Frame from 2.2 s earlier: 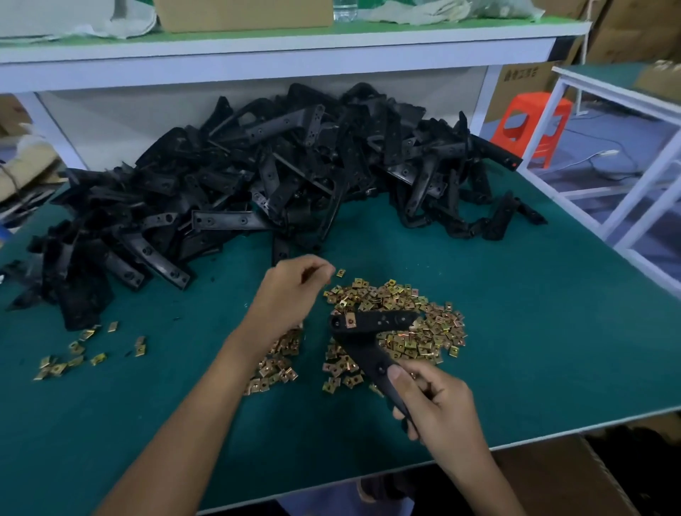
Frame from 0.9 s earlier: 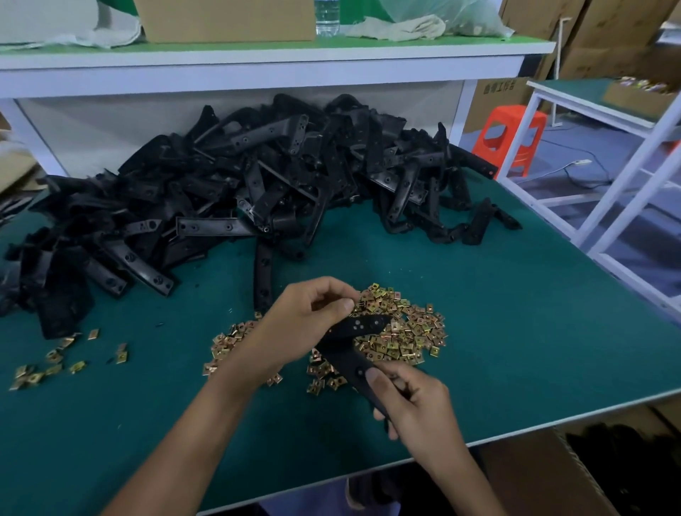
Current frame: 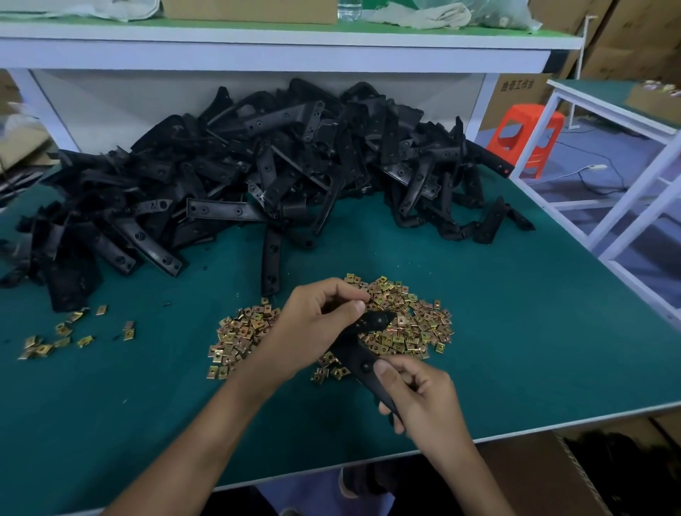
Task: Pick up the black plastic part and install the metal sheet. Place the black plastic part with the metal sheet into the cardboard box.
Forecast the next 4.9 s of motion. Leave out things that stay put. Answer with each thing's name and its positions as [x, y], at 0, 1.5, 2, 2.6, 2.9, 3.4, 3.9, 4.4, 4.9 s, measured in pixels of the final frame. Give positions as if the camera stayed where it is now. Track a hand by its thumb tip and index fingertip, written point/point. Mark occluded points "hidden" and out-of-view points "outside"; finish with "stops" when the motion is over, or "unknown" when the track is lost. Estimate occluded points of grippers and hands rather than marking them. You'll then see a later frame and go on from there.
black angled plastic part: [358, 354] [371, 354] [573, 477] outside hidden hidden hidden hidden hidden
black angled plastic part: [271, 255] [271, 255] [271, 255] [271, 255] [271, 255] [271, 255] [368, 227] [460, 321] [439, 318]
small brass metal clip: [364, 304] [381, 314] [631, 469] outside hidden hidden hidden hidden hidden
left hand: [360, 303]/[369, 301] [384, 329]/[387, 293] [594, 453]/[607, 395] [578, 514]/[622, 485] [510, 455]/[538, 445] [281, 274]/[248, 258] [346, 281]/[336, 274] [328, 285]/[330, 279] [354, 273]/[353, 272]
right hand: [381, 363]/[370, 370] [389, 362]/[381, 360] [545, 515]/[560, 498] outside outside [402, 362]/[393, 355] [400, 349]/[397, 360] [440, 336]/[433, 346] [421, 339]/[424, 343]

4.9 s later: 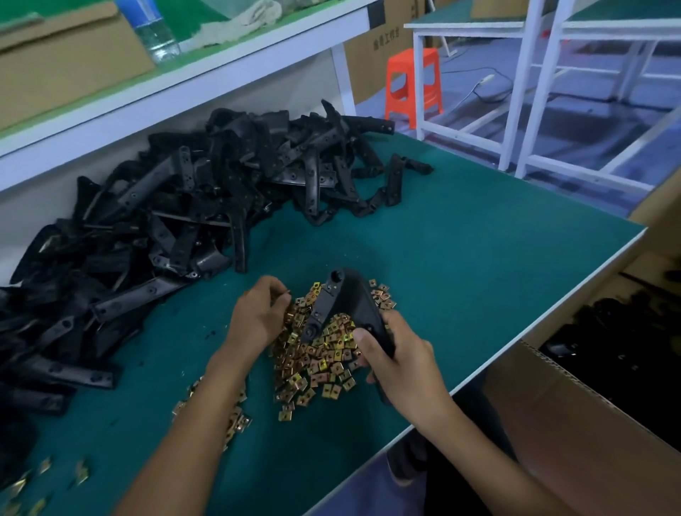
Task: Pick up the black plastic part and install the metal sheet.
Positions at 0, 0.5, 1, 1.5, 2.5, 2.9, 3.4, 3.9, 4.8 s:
black angled plastic part: [360, 305] [350, 309] [338, 319] [336, 322] [317, 337] [319, 330] [324, 327] [323, 328] [322, 332]
small brass metal clip: hidden hidden [260, 327] [286, 333] [287, 365] [287, 353] [294, 345] stops
left hand: [286, 294]/[285, 293] [259, 307]/[253, 308] [249, 332]/[256, 318] [283, 340]/[279, 321] [284, 369]/[283, 330] [286, 353]/[289, 336] [251, 325]/[258, 323] [271, 327]/[273, 321] [274, 330]/[280, 329]
right hand: [357, 331]/[366, 331] [350, 335]/[360, 337] [341, 345]/[350, 345] [339, 348]/[346, 351] [331, 358]/[330, 357] [332, 355]/[339, 359] [335, 353]/[342, 354] [334, 354]/[343, 359] [335, 359]/[339, 362]

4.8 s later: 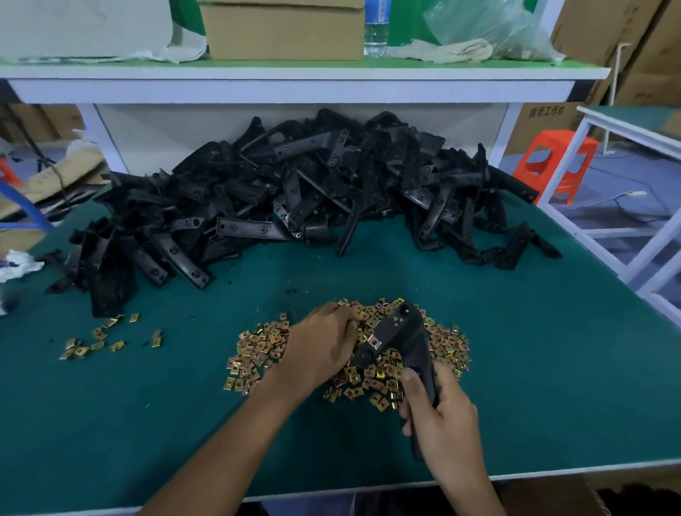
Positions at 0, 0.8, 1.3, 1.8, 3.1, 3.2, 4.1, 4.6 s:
black angled plastic part: [413, 346] [411, 344] [408, 347] [405, 347] [410, 346] [411, 346] [425, 348] [430, 350]
small brass metal clip: [375, 342] [372, 343] hidden hidden hidden hidden [386, 337] [390, 337]
small brass metal clip: hidden hidden [378, 306] [384, 310] [388, 322] [390, 323] [409, 318] [415, 318]
left hand: [353, 318]/[355, 320] [362, 298]/[370, 297] [381, 317]/[387, 300] [384, 313]/[387, 317] [407, 332]/[391, 322] [404, 327]/[392, 319] [409, 338]/[406, 308] [420, 330]/[416, 319]
right hand: [407, 375]/[406, 380] [406, 377]/[404, 376] [404, 377]/[400, 371] [401, 375]/[398, 365] [400, 375]/[399, 369] [401, 375]/[401, 368] [415, 372]/[410, 374] [418, 375]/[413, 373]

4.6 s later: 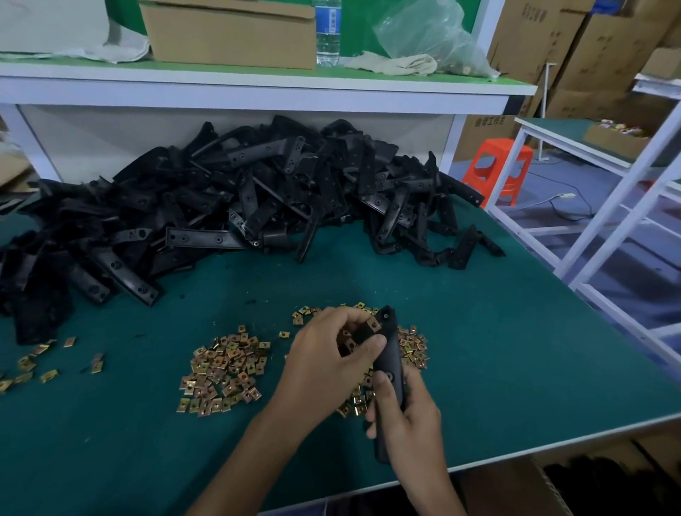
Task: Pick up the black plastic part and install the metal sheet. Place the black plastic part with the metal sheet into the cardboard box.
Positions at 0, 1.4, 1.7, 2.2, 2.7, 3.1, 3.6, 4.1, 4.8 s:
black angled plastic part: [388, 353] [385, 355] [384, 355] [397, 354] [396, 352] [399, 353] outside hidden hidden
small brass metal clip: [350, 344] [347, 349] [354, 345] [366, 338] [362, 338] [367, 339] [554, 470] hidden hidden
small brass metal clip: [373, 323] [363, 315] [369, 326] [391, 319] [385, 319] [391, 320] [604, 489] hidden hidden
left hand: [378, 334]/[374, 324] [356, 309]/[365, 318] [365, 320]/[370, 331] [375, 357]/[361, 337] [357, 332]/[365, 341] [363, 329]/[371, 338] [562, 501]/[576, 435] [472, 463]/[493, 445] [208, 264]/[200, 228]
right hand: [378, 379]/[374, 377] [380, 377]/[379, 391] [375, 378]/[377, 392] [391, 373]/[388, 387] [389, 372]/[386, 386] [393, 370]/[390, 387] outside [635, 513]/[627, 495] [358, 387]/[358, 384]

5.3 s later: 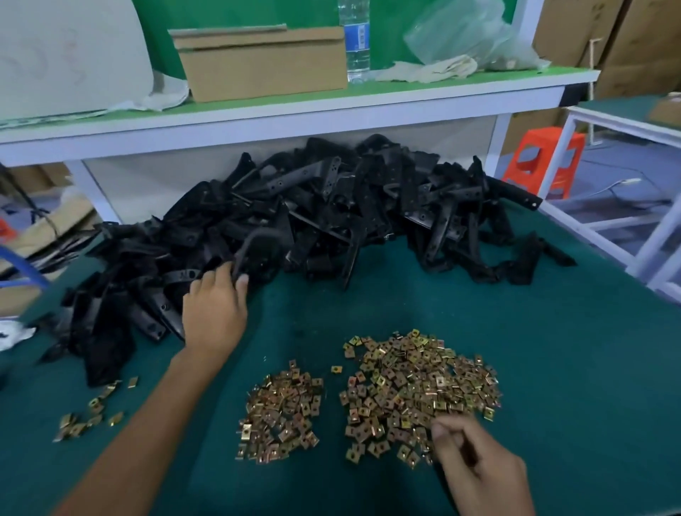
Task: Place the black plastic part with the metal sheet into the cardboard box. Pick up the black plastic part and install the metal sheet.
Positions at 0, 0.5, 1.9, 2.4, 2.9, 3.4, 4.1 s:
black angled plastic part: [253, 245] [397, 404] [368, 453] [373, 456] [364, 447] stops
left hand: [243, 280]/[228, 276] [398, 391]/[404, 434] [347, 407]/[350, 383] [360, 415]/[359, 384] [283, 364]/[288, 362] [312, 347]/[313, 340] [360, 364]/[367, 362]
right hand: [428, 440]/[426, 444] [430, 447]/[418, 423] [411, 453]/[411, 456] [415, 450]/[412, 449] [413, 448]/[411, 449] [410, 450]/[410, 455] [409, 451]/[414, 461]

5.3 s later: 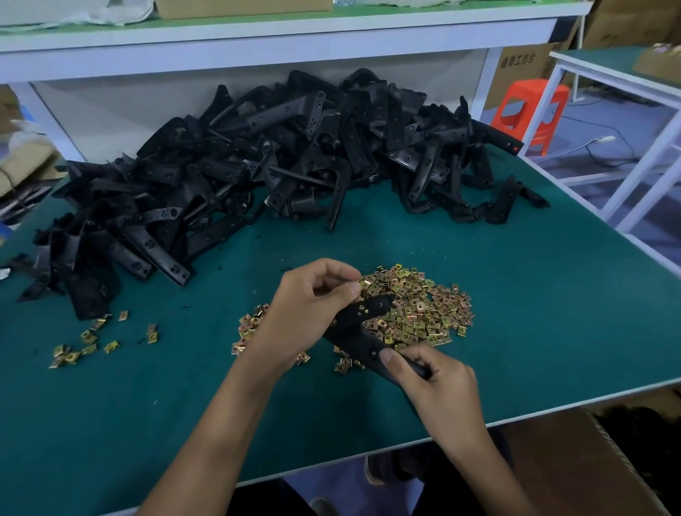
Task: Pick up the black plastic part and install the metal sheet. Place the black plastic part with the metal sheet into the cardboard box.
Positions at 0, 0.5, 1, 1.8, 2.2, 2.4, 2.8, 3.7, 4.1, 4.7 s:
black angled plastic part: [360, 344] [363, 342] [364, 343] [568, 367] outside hidden hidden hidden hidden hidden
black angled plastic part: [159, 254] [159, 254] [159, 254] [159, 254] [159, 254] [159, 254] [159, 254] [166, 250] [171, 205] [404, 298]
small brass metal clip: hidden [333, 315] [421, 320] [589, 328] hidden hidden hidden hidden hidden hidden
small brass metal clip: [362, 285] [361, 297] [362, 308] [631, 355] hidden hidden hidden hidden hidden hidden
left hand: [357, 285]/[361, 280] [377, 318]/[372, 285] [371, 319]/[373, 293] [428, 352]/[432, 307] [490, 411]/[512, 383] [468, 416]/[493, 400] [318, 310]/[326, 302] [200, 228]/[155, 210] [232, 212]/[232, 201] [426, 297]/[431, 298]
right hand: [391, 354]/[395, 368] [393, 351]/[392, 361] [393, 353]/[393, 362] [580, 420]/[568, 433] outside outside [469, 375]/[466, 362] [397, 374]/[394, 370] [407, 361]/[396, 363] [389, 363]/[389, 333]

